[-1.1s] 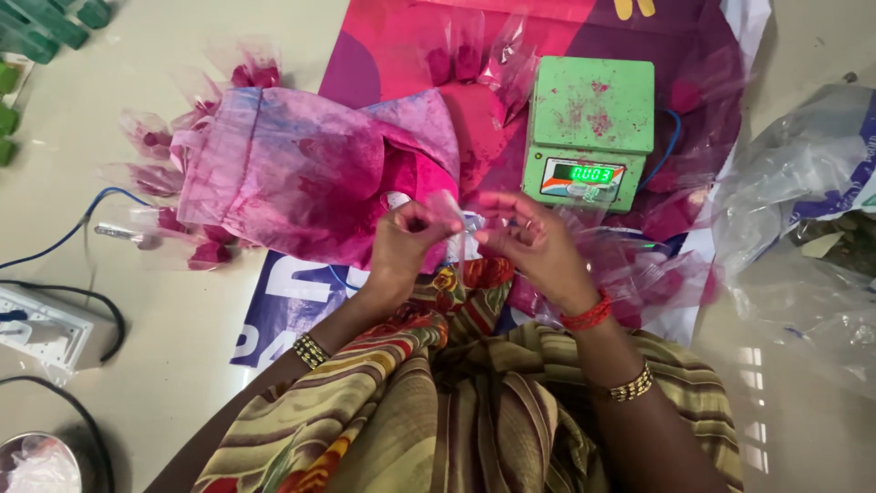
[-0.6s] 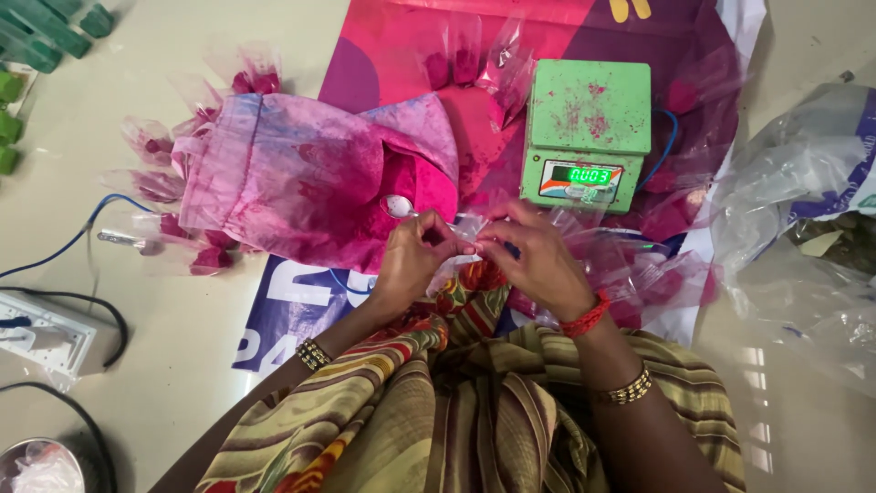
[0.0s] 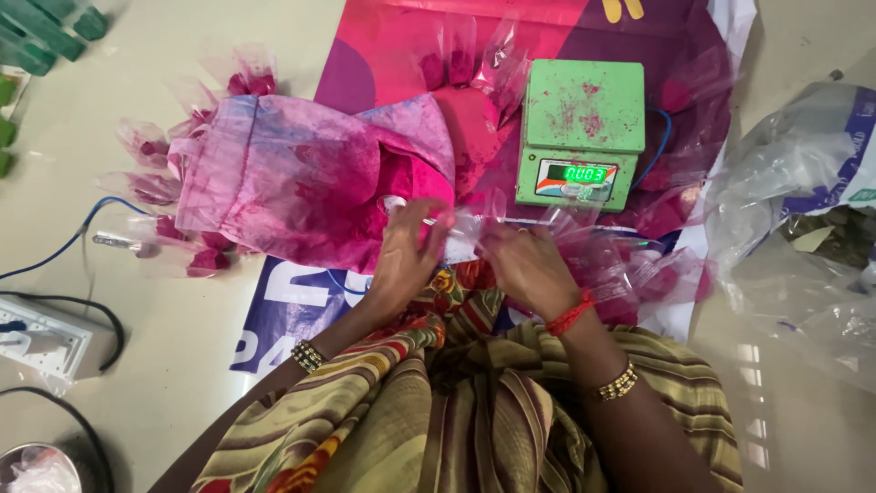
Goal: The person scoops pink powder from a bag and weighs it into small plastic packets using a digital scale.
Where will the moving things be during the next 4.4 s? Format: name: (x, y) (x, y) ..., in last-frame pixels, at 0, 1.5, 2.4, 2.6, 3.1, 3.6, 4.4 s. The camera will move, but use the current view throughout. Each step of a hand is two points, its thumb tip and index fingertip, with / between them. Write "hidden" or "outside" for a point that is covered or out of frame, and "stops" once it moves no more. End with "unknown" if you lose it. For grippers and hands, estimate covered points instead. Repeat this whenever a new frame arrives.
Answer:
small clear plastic packet: (463, 236) (419, 255) (261, 175) (231, 173) (226, 151) (227, 138) (197, 171)
metal spoon: (418, 216) (418, 216) (418, 216) (402, 226) (381, 215) (379, 240) (381, 208)
left hand: (450, 218)/(443, 211) (442, 299)/(450, 278) (290, 207)/(236, 168) (256, 205)/(212, 177) (247, 183)/(225, 161) (247, 173)/(219, 150) (221, 196)/(201, 185)
right hand: (494, 260)/(483, 252) (448, 321)/(439, 299) (442, 232)/(441, 231) (442, 240)/(448, 229) (434, 230)/(420, 218) (434, 250)/(397, 237) (418, 203)/(406, 201)

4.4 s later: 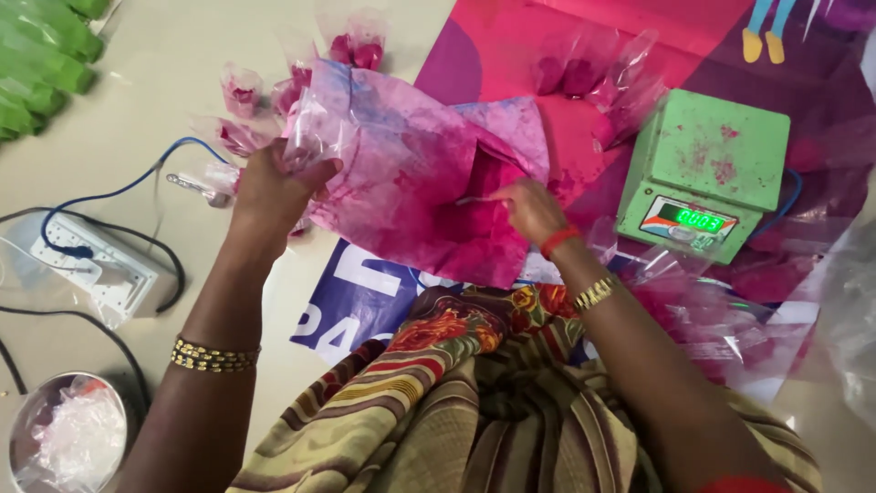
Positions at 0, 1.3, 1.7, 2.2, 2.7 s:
small clear plastic packet: (315, 134) (464, 266) (457, 284) (462, 292) (469, 284)
metal spoon: (479, 200) (490, 220) (480, 226) (476, 252) (469, 243)
pink cloth bag of powder: (418, 171) (404, 164) (399, 170) (403, 173) (408, 168)
left hand: (336, 164)/(313, 148) (446, 278)/(449, 261) (434, 280)/(429, 277) (441, 281)/(435, 284) (439, 280)/(436, 280)
right hand: (506, 198)/(493, 193) (524, 233)/(510, 216) (522, 232)/(510, 220) (486, 250)/(482, 246) (493, 240)/(487, 235)

